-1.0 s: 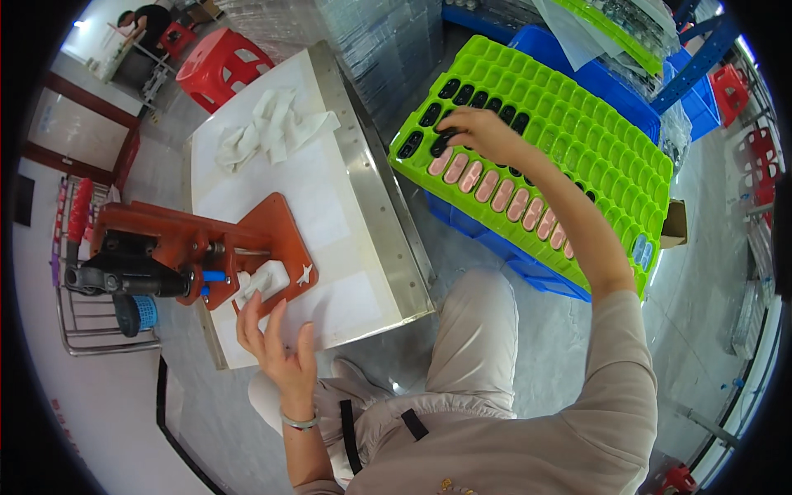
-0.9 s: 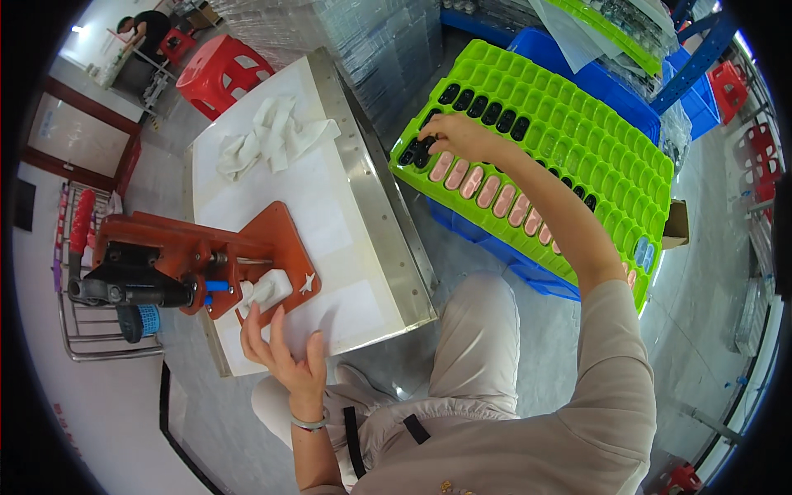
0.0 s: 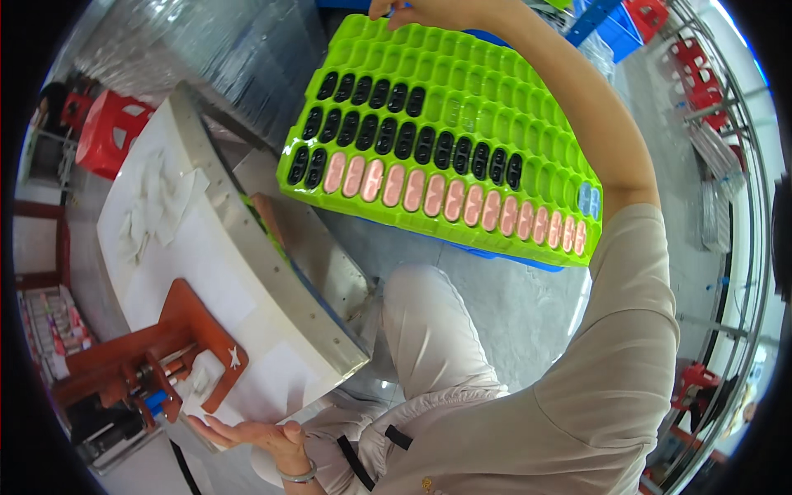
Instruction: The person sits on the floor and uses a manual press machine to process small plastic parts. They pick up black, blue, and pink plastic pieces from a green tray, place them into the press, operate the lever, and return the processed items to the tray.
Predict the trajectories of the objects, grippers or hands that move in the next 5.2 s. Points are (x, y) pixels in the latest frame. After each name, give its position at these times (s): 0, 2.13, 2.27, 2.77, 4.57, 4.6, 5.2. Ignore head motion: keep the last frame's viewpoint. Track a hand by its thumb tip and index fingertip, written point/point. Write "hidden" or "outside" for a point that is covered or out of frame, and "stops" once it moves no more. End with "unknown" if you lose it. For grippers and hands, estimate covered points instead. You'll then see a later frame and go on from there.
black oval plastic case: (316, 168) (324, 168) (320, 171) (391, 110) (559, 187) stops
black oval plastic case: (298, 166) (307, 164) (304, 166) (374, 108) (547, 183) stops
light blue oval plastic case: (585, 198) (585, 198) (585, 198) (585, 198) (581, 194) (582, 194) (580, 180)
left hand: (294, 424)/(201, 415) (314, 390)/(225, 390) (314, 390)/(224, 392) (302, 384)/(220, 390) (296, 388)/(217, 385) (297, 388)/(217, 384) (312, 375)/(242, 374)
right hand: (388, 27)/(380, 16) (324, 161)/(310, 165) (323, 159)/(308, 163) (399, 101)/(376, 97) (582, 191)/(588, 193) (582, 192)/(588, 193) (580, 184)/(581, 169)

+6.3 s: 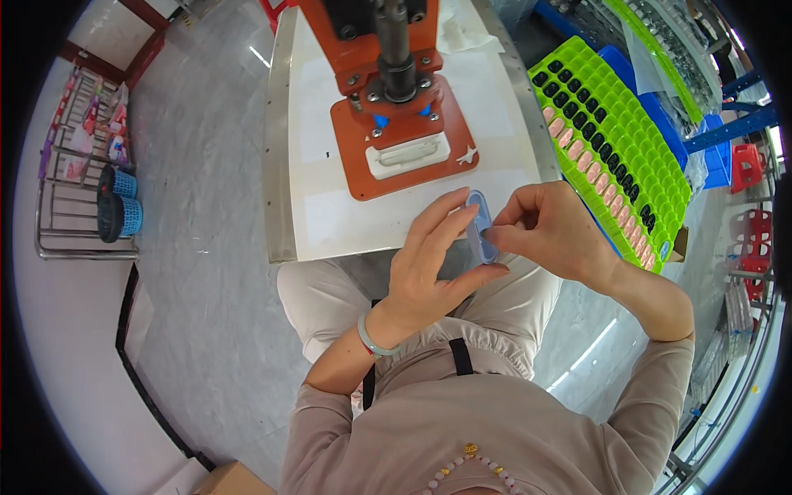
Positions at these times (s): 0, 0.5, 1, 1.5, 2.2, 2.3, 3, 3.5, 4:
light blue oval plastic case: (481, 228) (405, 216) (394, 218) (406, 226) (386, 215) (405, 208) (662, 246) stops
left hand: (500, 274)/(471, 198) (426, 250)/(410, 209) (415, 244)/(409, 229) (421, 248)/(409, 223) (410, 244)/(359, 184) (413, 243)/(367, 182) (373, 195)/(367, 175) (370, 192)/(365, 181) (370, 193)/(366, 186)
right hand: (499, 237)/(506, 237) (453, 242)/(451, 201) (451, 249)/(445, 209) (455, 247)/(447, 211) (445, 230)/(428, 195) (449, 231)/(434, 193) (651, 249)/(657, 259) (662, 252)/(666, 258) (653, 248)/(657, 252)

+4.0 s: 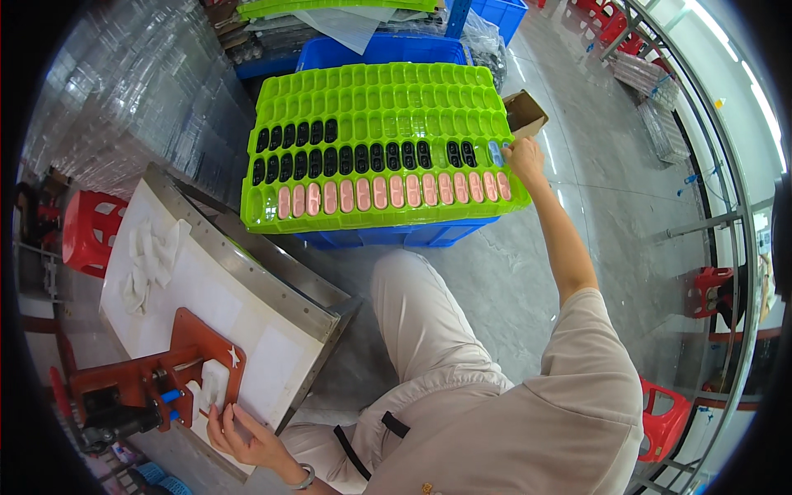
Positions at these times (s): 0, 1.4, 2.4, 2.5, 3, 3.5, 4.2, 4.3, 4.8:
light blue oval plastic case: (507, 151) (249, 463) (235, 446) (232, 440) (215, 379) (214, 387) stops
red-handled press lever: hidden hidden hidden hidden hidden hidden (56, 250) hidden outside
left hand: (232, 411)/(227, 408) (302, 456)/(233, 412) (247, 444)/(209, 422) (240, 437)/(210, 415) (232, 400)/(177, 392) (227, 388)/(182, 379) (179, 430)/(154, 415) (185, 434)/(166, 420) unknown
right hand: (504, 152)/(512, 149) (299, 418)/(276, 433) (270, 406)/(245, 404) (266, 402)/(241, 403) (227, 355)/(215, 342) (213, 338)/(190, 327) unknown

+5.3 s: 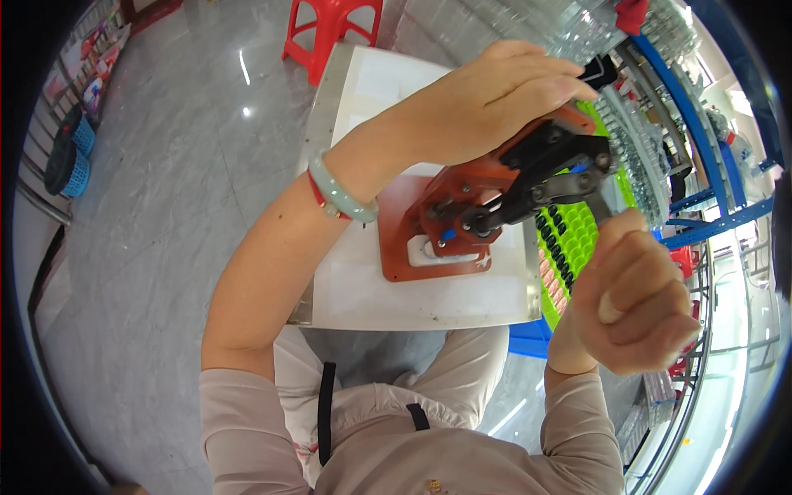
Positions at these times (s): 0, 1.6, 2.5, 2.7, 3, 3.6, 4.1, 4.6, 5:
light blue oval plastic case: (436, 251) (436, 251) (487, 318) (508, 325) (533, 319) (591, 339) stops
pink oval plastic case: (582, 350) (582, 350) (582, 350) (582, 350) (582, 350) (582, 350) (581, 353) (593, 353) (563, 320)
red-handled press lever: (631, 278) hidden hidden hidden (587, 73) stops
left hand: (559, 95)/(584, 97) (375, 238)/(357, 201) (460, 337)/(464, 302) (478, 343)/(483, 307) (486, 341)/(494, 303) (474, 295)/(478, 282) (476, 296)/(482, 287) (484, 305)/(490, 298) (506, 347)/(513, 297)
right hand: (701, 343)/(622, 340) (598, 217)/(602, 205) (494, 334)/(496, 325) (508, 343)/(512, 336) (524, 342)/(530, 330) (584, 338)/(583, 340) (573, 356)/(571, 363) (588, 349)/(584, 361) (561, 327)/(567, 320)

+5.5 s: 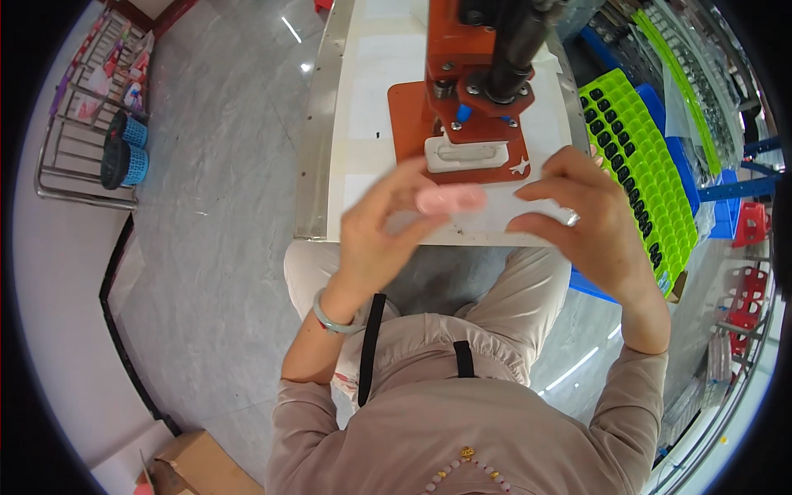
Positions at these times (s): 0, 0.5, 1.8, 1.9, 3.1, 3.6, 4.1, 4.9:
pink oval plastic case: (450, 199) (475, 150) (474, 156) (474, 156) (474, 156) (474, 151) (509, 177) (647, 300)
red-handled press lever: hidden hidden (629, 115) (659, 105) hidden hidden outside hidden
left hand: (442, 217)/(420, 158) (476, 163)/(434, 100) (455, 168)/(397, 101) (457, 169)/(398, 103) (453, 170)/(407, 105) (450, 171)/(426, 112) (422, 164)/(393, 114) (388, 146)/(359, 113)
right hand: (524, 213)/(535, 201) (574, 198)/(576, 185) unknown

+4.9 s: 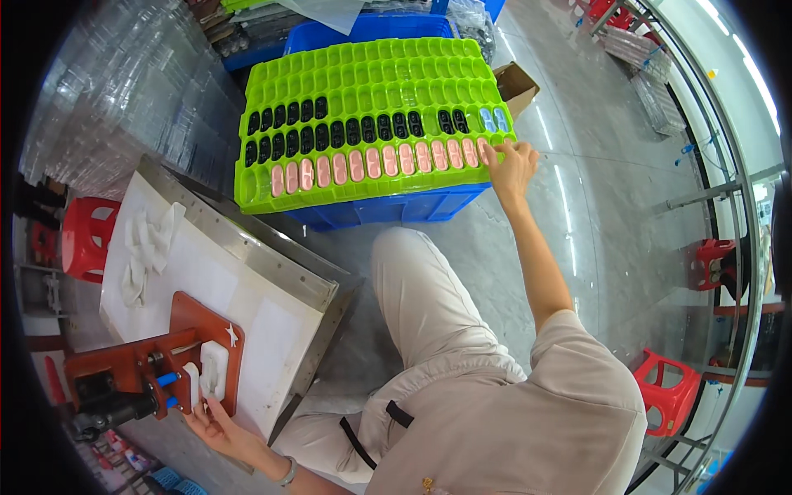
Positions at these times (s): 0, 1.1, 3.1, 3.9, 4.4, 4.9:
pink oval plastic case: (499, 151) (496, 171) stops
pink oval plastic case: (484, 151) (222, 347) (212, 382) stops
left hand: (206, 399)/(185, 396) (240, 379)/(183, 381) (233, 367)/(179, 377) (231, 376)/(176, 387) stops
right hand: (493, 146)/(503, 148) (222, 336)/(216, 330) unknown

